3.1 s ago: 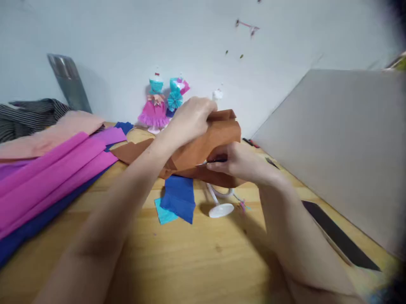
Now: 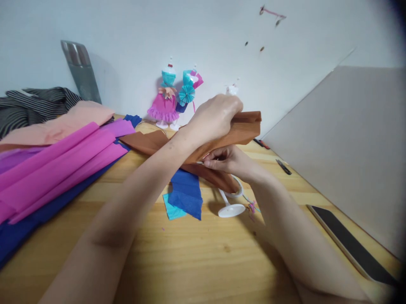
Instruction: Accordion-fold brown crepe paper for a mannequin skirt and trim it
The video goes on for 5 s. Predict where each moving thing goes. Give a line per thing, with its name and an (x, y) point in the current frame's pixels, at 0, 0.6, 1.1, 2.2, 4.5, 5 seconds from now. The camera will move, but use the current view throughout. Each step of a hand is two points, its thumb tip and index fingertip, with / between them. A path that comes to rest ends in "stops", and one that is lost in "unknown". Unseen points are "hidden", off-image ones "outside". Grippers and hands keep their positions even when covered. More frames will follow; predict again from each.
brown crepe paper piece: (232, 133) (233, 134) (232, 133) (233, 134) (263, 128) (249, 133)
thread snips: (207, 160) (207, 160) (203, 162) (198, 160) hidden hidden
left hand: (225, 119)/(235, 126) (224, 120)/(234, 125) (225, 119)/(233, 126) (223, 121)/(231, 127) (253, 111)/(253, 106) (249, 115)/(236, 100)
right hand: (203, 164)/(208, 168) (201, 164)/(207, 167) (203, 165)/(208, 165) (192, 162)/(195, 160) (252, 115)/(232, 119) unknown

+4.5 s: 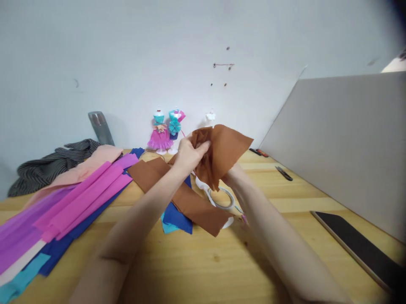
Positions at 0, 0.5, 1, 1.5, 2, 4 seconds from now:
long brown crepe paper strip: (184, 198) (184, 198) (179, 194) (181, 194) (184, 191) (177, 191)
left hand: (209, 142)/(207, 139) (208, 144)/(201, 133) (149, 172)/(158, 172) (163, 163)/(166, 165) (172, 154)/(175, 154) (141, 184)/(147, 186)

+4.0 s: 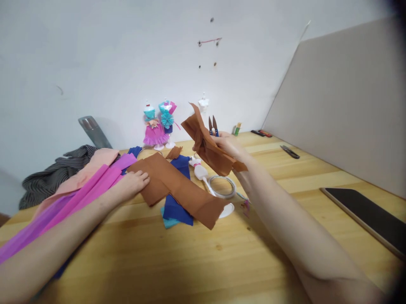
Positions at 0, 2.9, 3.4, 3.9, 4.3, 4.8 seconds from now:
brown crepe paper piece: (207, 145) (203, 146) (203, 142) (200, 143) (204, 140) (187, 159)
long brown crepe paper strip: (174, 186) (58, 225) stops
thread snips: (213, 127) (211, 130) (213, 130) (210, 131) (215, 128) (197, 146)
dark blue crepe paper piece: (178, 209) (183, 195) (160, 162) (108, 183) (114, 186) (114, 186)
left hand: (141, 183)/(147, 183) (172, 180)/(169, 185) (145, 153)/(145, 157) (149, 183)/(149, 176) (160, 191)/(158, 198) (186, 150)/(187, 151)
right hand: (202, 139)/(205, 142) (198, 142)/(201, 143) (204, 138)/(207, 143) (200, 140)/(206, 144) (207, 137)/(209, 142) (194, 148)/(194, 154)

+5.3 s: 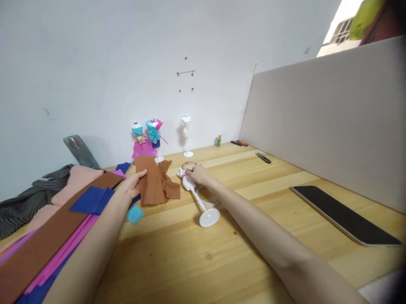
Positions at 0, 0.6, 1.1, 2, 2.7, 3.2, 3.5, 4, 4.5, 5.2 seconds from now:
brown crepe paper piece: (155, 182) (154, 179) (151, 178) (169, 194) (138, 178) (138, 177) (132, 176) (127, 178) (121, 177) (104, 176)
thread snips: (188, 170) (192, 155) (189, 151) (191, 153) (188, 156) (187, 158) (184, 161) (187, 160) (189, 164) (177, 169)
white mini mannequin with pink waistband: (189, 183) (187, 167) (180, 161) (184, 155) (182, 160) (181, 158) (181, 157) (183, 157) (186, 162) (171, 164)
left hand: (148, 172)/(151, 168) (151, 164)/(149, 166) (143, 159)/(143, 159) (179, 181)/(179, 185) (123, 153)/(126, 154) (125, 158)/(127, 157) (121, 156)/(124, 154) (116, 152)/(116, 150) (105, 148)/(99, 143) (82, 147)/(76, 138)
right hand: (186, 173)/(190, 177) (180, 164)/(188, 166) (175, 158)/(178, 154) (179, 158)/(184, 155) (178, 160)/(179, 157) (177, 161)/(181, 158) (177, 163)/(179, 158) (179, 163)/(181, 158) (182, 169)/(184, 166) (169, 173)/(169, 166)

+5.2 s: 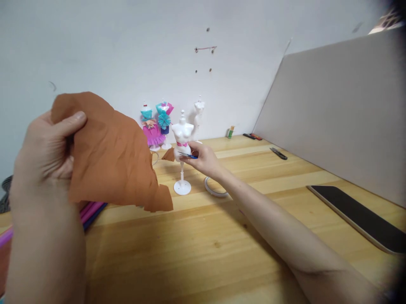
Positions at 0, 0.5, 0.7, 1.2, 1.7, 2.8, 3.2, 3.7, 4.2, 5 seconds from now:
brown crepe paper piece: (113, 156) (112, 160) (118, 172) hidden hidden (120, 200) stops
thread snips: (189, 155) (192, 159) (203, 154) (235, 136) (228, 133) (211, 170) (212, 169) (214, 166) (214, 157) (210, 157)
white tape roll: (216, 187) (216, 187) (216, 187) (216, 187) (216, 187) (217, 186) (219, 184) (222, 181) (221, 172) (214, 173)
left hand: (91, 120)/(84, 109) (91, 122)/(84, 108) (101, 135)/(102, 125) unknown
right hand: (180, 159)/(180, 151) (182, 162)/(182, 155) (193, 158)/(188, 150) (227, 141)/(211, 148) (215, 124)/(209, 140) (217, 178)/(215, 177) (219, 178)/(216, 176) (219, 175)/(217, 174) (219, 165)/(217, 165) (214, 162)/(212, 163)

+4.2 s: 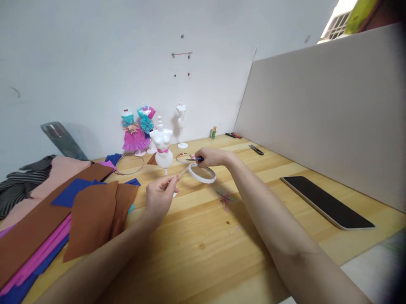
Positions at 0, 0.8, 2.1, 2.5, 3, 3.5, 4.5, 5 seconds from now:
thread snips: (197, 159) (193, 159) (191, 161) (200, 155) (202, 150) (208, 194) stops
white tape roll: (202, 173) (195, 175) (193, 178) (193, 178) (194, 181) (195, 181) (200, 182) (201, 183)
left hand: (177, 179)/(179, 182) (187, 183)/(188, 191) (185, 180)/(181, 184) (188, 182)/(186, 188) (193, 187)/(190, 193) (196, 192)/(189, 196) stops
right hand: (202, 166)/(201, 166) (197, 164)/(195, 165) (195, 171)/(195, 170) (198, 164)/(206, 166) (198, 147)/(200, 160) (200, 185)/(202, 203) stops

